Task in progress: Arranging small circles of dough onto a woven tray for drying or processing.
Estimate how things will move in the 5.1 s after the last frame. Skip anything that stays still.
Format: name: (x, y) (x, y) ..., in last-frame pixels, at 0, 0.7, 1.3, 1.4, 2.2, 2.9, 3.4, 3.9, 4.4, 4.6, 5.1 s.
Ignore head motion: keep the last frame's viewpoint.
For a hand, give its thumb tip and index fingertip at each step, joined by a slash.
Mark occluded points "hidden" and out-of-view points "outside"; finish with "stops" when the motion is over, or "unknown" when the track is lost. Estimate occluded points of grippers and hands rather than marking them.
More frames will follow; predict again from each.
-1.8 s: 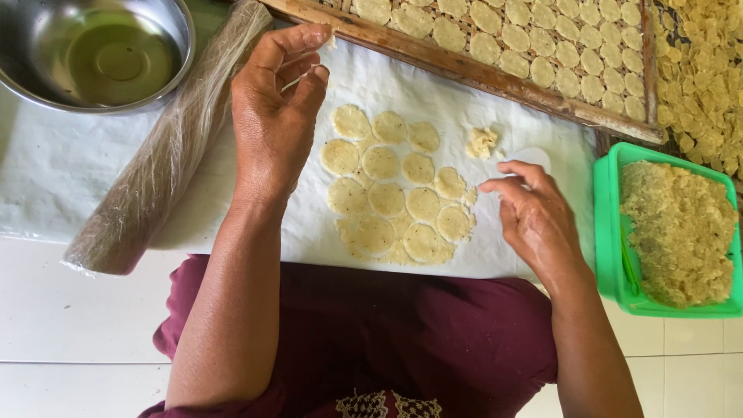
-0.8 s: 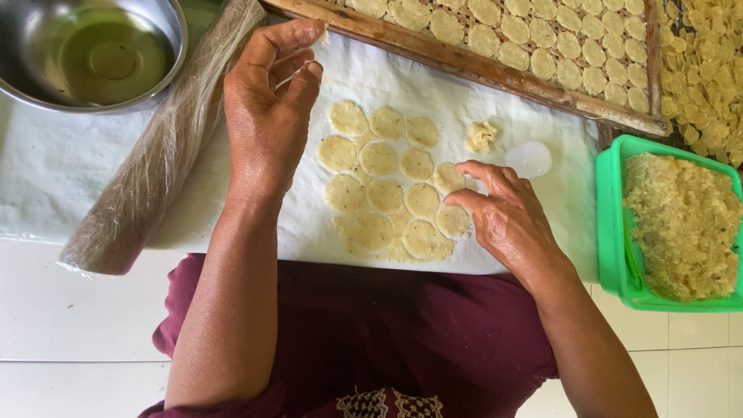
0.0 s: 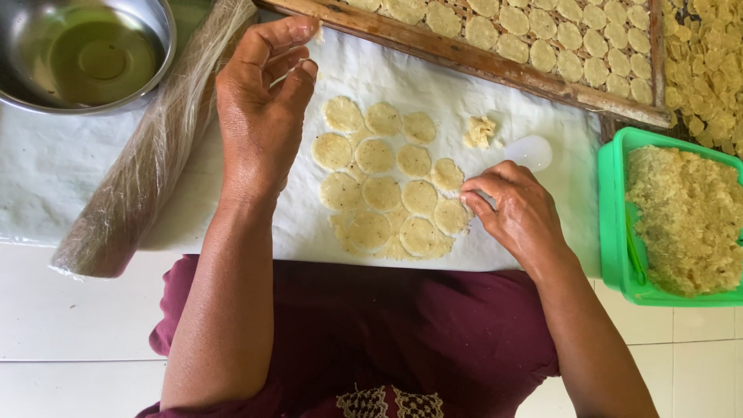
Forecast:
small dough scrap: (463, 201) (469, 212) (503, 144) (494, 136) hidden hidden hidden hidden hidden hidden hidden
right hand: (466, 199)/(468, 192) (475, 215)/(470, 201) (524, 141)/(523, 134) (519, 129)/(515, 122) (465, 238)/(477, 225) (476, 208)/(448, 201) (479, 210)/(448, 203) (471, 198)/(439, 183) (488, 164)/(482, 158) (503, 138)/(514, 133) (495, 140)/(499, 132)

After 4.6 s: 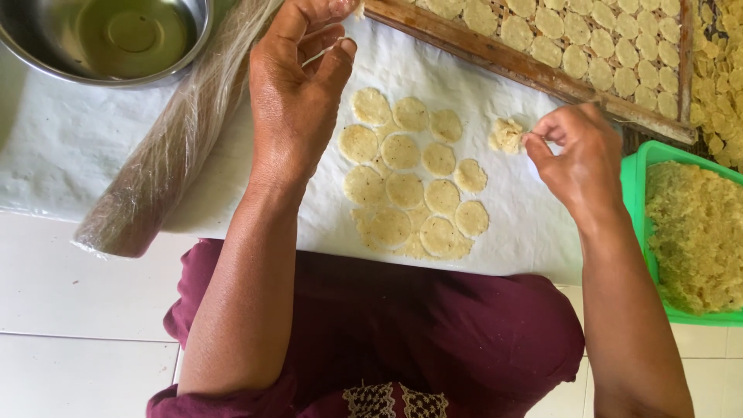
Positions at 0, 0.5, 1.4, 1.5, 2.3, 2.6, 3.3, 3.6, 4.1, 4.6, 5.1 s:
small dough scrap: hidden hidden hidden hidden (384, 182) (399, 202) (509, 131) hidden hidden hidden hidden
left hand: (347, 43)/(344, 10) (349, 44)/(348, 5) (357, 47)/(351, 4) (358, 47)/(353, 4) (358, 51)/(355, 9) (357, 50)/(353, 7) (355, 52)/(354, 12) (354, 50)/(353, 7) (355, 53)/(353, 7) stops
right hand: (528, 137)/(540, 132) (518, 139)/(524, 131) (414, 180)/(366, 171) (414, 177)/(372, 171) (400, 188)/(385, 178) (414, 207)/(404, 191) (518, 129)/(516, 122) (552, 136)/(524, 125) (452, 151)/(407, 131) (423, 150)/(393, 132) (398, 147)/(385, 135)

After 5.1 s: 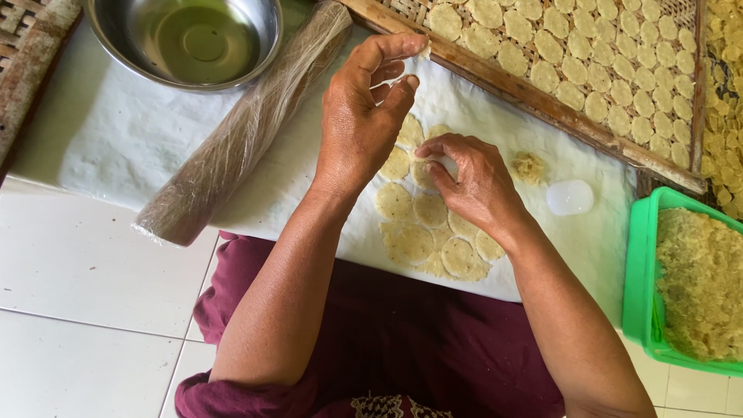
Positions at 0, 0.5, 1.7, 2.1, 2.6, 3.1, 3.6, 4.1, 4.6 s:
thin dough scrap: (416, 157) (533, 153) (544, 154) hidden hidden hidden hidden hidden hidden
right hand: (433, 165)/(422, 153) (555, 155)/(537, 144) (578, 158)/(558, 145) (509, 212)/(467, 188) (450, 239)/(413, 220) (450, 238)/(413, 224) (448, 239)/(409, 224) (431, 245)/(392, 236) (397, 258)/(398, 253)

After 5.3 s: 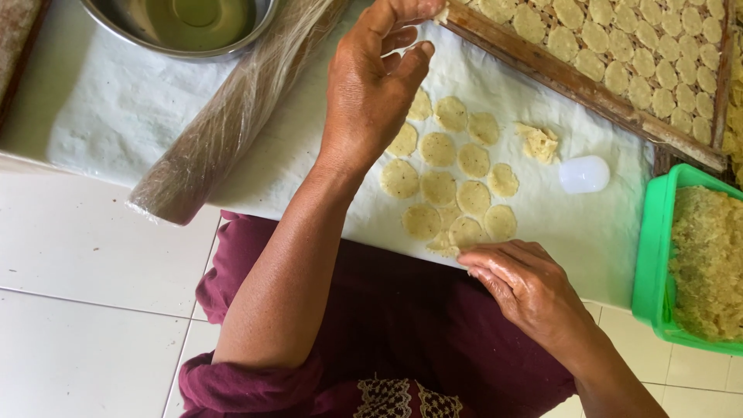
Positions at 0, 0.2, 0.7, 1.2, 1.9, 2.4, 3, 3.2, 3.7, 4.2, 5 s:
strip of dough trimmings: (446, 247) (439, 245) (454, 240) (474, 264) (496, 252) (490, 248) (507, 259) (467, 257) (443, 242) (515, 228) (560, 135)
right hand: (473, 273)/(470, 261) (461, 258)/(450, 242) (461, 247)/(468, 239) (477, 274)/(470, 255) (504, 257)/(503, 239) (495, 257)/(493, 239) (521, 271)/(520, 252) (494, 269)/(477, 248) (453, 256)/(455, 243) (555, 251)/(531, 232) (580, 140)/(577, 136)

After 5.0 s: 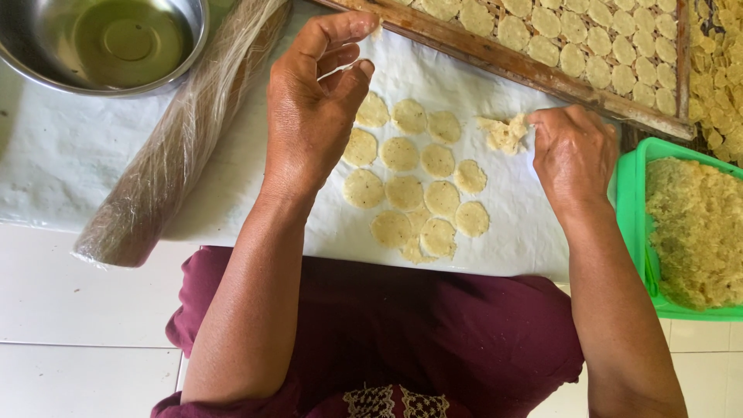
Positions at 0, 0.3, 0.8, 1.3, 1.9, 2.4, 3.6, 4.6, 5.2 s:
ragged dough scrap: (412, 247) (412, 247) (412, 247) (412, 247) (412, 247) (412, 247) (414, 249) (412, 258) (529, 133)
right hand: (538, 128)/(534, 124) (560, 135)/(548, 112) (501, 237)/(458, 224) (520, 237)/(477, 220) (492, 265)/(466, 262) (473, 235)/(428, 215) (438, 268)/(439, 262) (423, 277)/(423, 267) (562, 132)/(547, 126)

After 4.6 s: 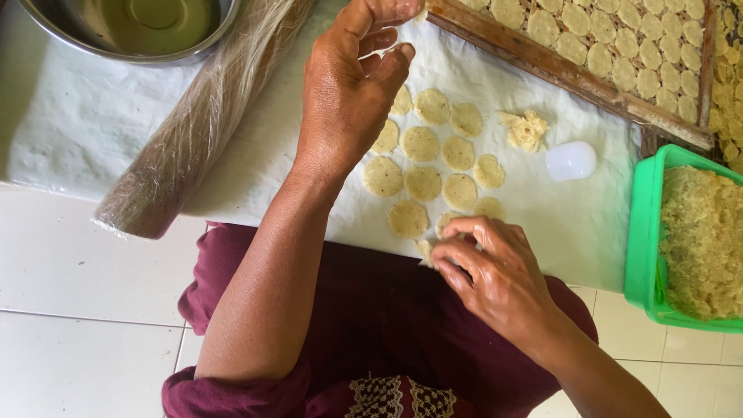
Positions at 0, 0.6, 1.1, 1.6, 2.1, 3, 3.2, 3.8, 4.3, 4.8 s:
small bit of dough: (420, 14) (421, 9) (421, 7) (529, 7) outside (518, 61) (555, 100) hidden hidden hidden
ragged dough scrap: (427, 250) (555, 130) hidden hidden hidden hidden hidden hidden hidden hidden
left hand: (410, 47)/(411, 6) (406, 45)/(411, 1) (409, 43)/(414, 1) (478, 79)/(521, 3) (251, 4)/outside (409, 33)/(462, 51) (391, 29)/(432, 35) (427, 38)/(456, 45) (487, 143)/(477, 84) (433, 97)/(441, 59)
right hand: (439, 269)/(440, 259) (590, 131)/(575, 124) (585, 123)/(567, 115) (491, 50)/outside (198, 23)/(236, 21) (520, 65)/(526, 56) (566, 94)/(569, 80) (555, 129)/(538, 119) (493, 94)/(481, 43) (399, 133)/(396, 132)

